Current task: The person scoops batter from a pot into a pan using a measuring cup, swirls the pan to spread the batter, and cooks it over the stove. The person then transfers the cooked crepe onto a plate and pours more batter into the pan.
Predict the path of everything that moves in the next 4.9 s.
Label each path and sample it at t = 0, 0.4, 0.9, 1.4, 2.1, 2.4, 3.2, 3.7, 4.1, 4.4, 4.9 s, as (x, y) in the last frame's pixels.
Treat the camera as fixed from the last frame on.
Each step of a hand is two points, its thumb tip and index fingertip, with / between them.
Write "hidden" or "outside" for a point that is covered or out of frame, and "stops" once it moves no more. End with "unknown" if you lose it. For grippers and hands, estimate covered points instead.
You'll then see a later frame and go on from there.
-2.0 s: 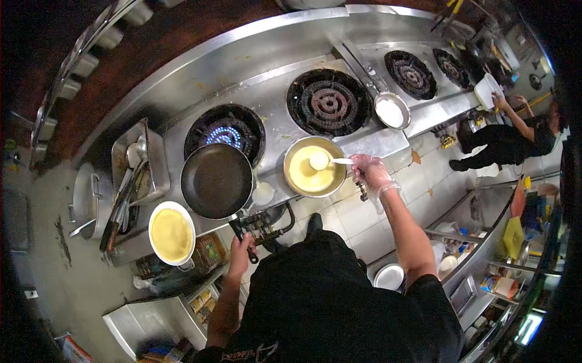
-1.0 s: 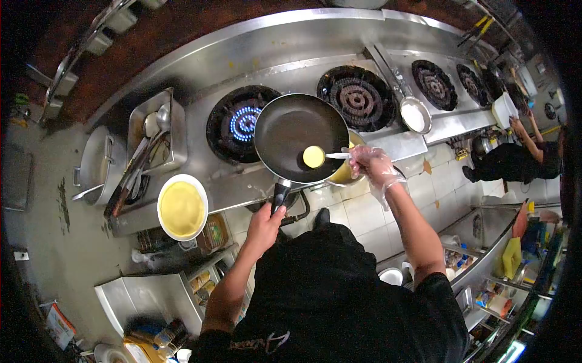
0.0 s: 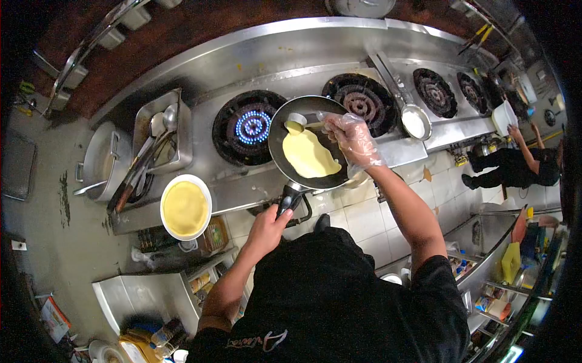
black frying pan: (314, 143) (308, 140) (303, 140) (308, 138) (312, 131) (310, 121) (297, 114) (305, 119) (313, 124) (315, 122) (308, 100)
metal measuring cup: (297, 123) (298, 120) (302, 118) (304, 106) (300, 92) (298, 93) (307, 103) (314, 100) (323, 88) (345, 58) (418, 103)
left hand: (289, 211)/(282, 219) (284, 208)/(276, 216) (279, 203)/(273, 217) (281, 201)/(277, 215) (287, 199)/(286, 210) (286, 194)/(284, 204) (267, 171)/(255, 178) (263, 160)/(255, 175) (261, 161)/(256, 175) (261, 156)/(259, 179) (259, 165)/(275, 186)
right hand: (333, 126)/(326, 118) (342, 127)/(329, 115) (346, 130)/(335, 122) (351, 123)/(337, 109) (352, 114)/(339, 97) (353, 118)/(340, 101) (356, 124)/(346, 111) (362, 127)/(351, 106) (374, 117)/(366, 101) (397, 90)/(391, 80) (438, 140)/(435, 129)

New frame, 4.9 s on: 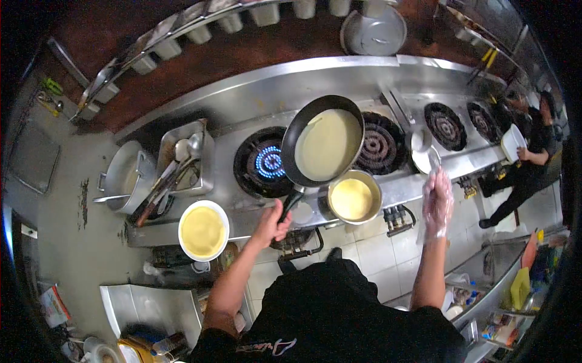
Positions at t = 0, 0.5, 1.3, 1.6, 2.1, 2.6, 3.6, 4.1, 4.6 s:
black frying pan: (323, 142) (298, 111) (272, 164) (269, 162) (277, 163) stops
metal measuring cup: (422, 142) (372, 199) (305, 213) stops
left hand: (276, 199)/(289, 218) (287, 199)/(285, 198) (277, 205)/(279, 216) (277, 203)/(279, 215) (279, 207)/(277, 208) (269, 239)/(265, 226) (213, 304)/(209, 297) stops
right hand: (439, 177)/(437, 166) (395, 228)/(392, 218) (324, 233)/(324, 229) (329, 252)/(328, 251) (354, 336)/(357, 336) (351, 346)/(352, 345) (340, 348)/(341, 349) (346, 352)/(348, 352) (345, 350)/(347, 351)

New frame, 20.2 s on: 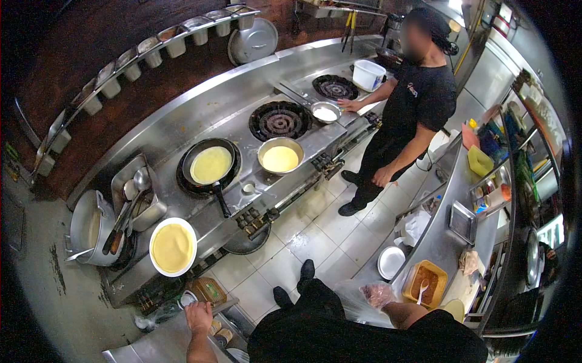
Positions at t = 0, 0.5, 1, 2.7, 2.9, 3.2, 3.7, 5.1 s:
black frying pan: (209, 164) (209, 164) (209, 164) (209, 164) (209, 164) (209, 164) (206, 165) (221, 172)
white plate of crepes: (173, 247) (173, 247) (173, 247) (173, 247) (173, 247) (173, 247) (173, 247) (191, 233)
left hand: (209, 304)/(204, 308) (208, 304)/(204, 308) (209, 304)/(205, 309) (211, 303)/(210, 306) (220, 292)/(220, 293) (223, 285)/(223, 286) (176, 279)/(177, 277) (181, 258)/(183, 258)
right hand: (363, 293)/(366, 291) (362, 292)/(367, 292) (362, 291)/(367, 293) (357, 293)/(356, 286) (304, 240)/(305, 236) (219, 212)/(225, 219) (218, 212)/(221, 219) (249, 188)/(262, 189)

